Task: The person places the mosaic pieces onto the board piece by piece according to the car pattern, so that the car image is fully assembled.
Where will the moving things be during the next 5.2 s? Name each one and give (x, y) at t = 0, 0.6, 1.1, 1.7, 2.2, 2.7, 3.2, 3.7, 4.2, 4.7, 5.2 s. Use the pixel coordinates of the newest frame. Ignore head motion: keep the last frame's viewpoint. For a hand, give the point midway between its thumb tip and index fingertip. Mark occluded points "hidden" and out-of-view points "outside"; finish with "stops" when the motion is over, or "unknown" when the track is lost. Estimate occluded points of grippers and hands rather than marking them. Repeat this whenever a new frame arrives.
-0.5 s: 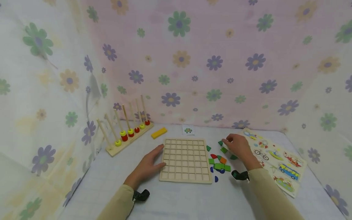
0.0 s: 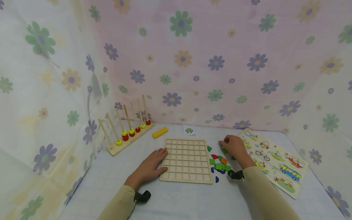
dark green quarter-circle tile: (221, 144) (219, 143) (219, 142) (219, 142) (218, 142) (211, 142) (203, 143) (196, 142) (188, 144) (183, 147) (180, 150)
right hand: (225, 144) (224, 143) (222, 144) (223, 143) (223, 143) (216, 143) (207, 143) (199, 143) (192, 145) (185, 149) (183, 151)

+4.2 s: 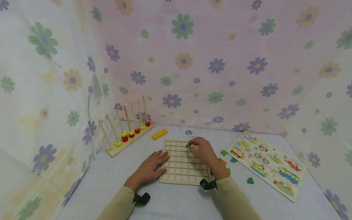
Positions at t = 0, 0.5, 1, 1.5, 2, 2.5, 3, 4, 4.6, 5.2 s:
dark green quarter-circle tile: (188, 145) (182, 149) (179, 151) (179, 153) stops
right hand: (191, 147) (185, 151) (182, 153) (182, 154) (182, 155) (182, 155) (184, 152) (219, 159) (221, 170) (221, 172)

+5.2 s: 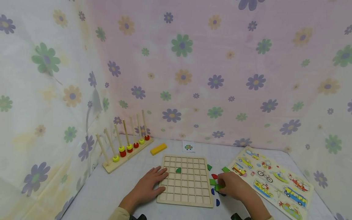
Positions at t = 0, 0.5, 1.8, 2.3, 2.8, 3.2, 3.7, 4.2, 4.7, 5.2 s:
light green square tile: (218, 188) (218, 187) (212, 178) (207, 173) (201, 169) (196, 166) (189, 165) (186, 167) (184, 169) (184, 170)
right hand: (222, 190) (221, 189) (215, 180) (210, 175) (204, 171) (199, 169) (192, 168) (189, 169) stops

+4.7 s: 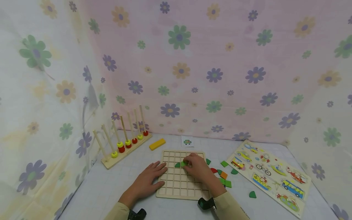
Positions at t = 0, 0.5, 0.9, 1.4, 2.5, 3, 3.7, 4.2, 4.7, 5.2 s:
right hand: (186, 166) (186, 166) (187, 166) (198, 159) (211, 163) (213, 165) (213, 165) (213, 163) (210, 162) (208, 162)

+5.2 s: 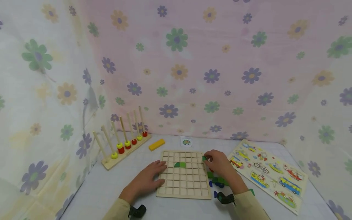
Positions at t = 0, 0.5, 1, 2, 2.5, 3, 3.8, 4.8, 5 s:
dark green quarter-circle tile: (205, 159) (200, 158) (196, 160) (189, 164) stops
right hand: (207, 161) (202, 160) (198, 162) (191, 166) (191, 167) (194, 164) (214, 154) (227, 162) (225, 164)

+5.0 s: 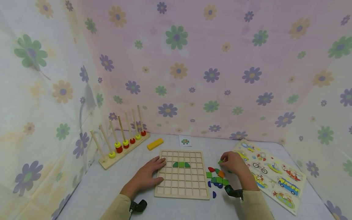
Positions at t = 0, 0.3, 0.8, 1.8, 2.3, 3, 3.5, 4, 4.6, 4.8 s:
dark green quarter-circle tile: (217, 170) (217, 170) (217, 170) (217, 170) (216, 169) (216, 169) (211, 160) (200, 159) (188, 160) (183, 159)
right hand: (224, 164) (220, 164) (222, 164) (219, 169) (221, 168) (221, 167) (214, 163) (203, 162) (190, 164) (186, 163)

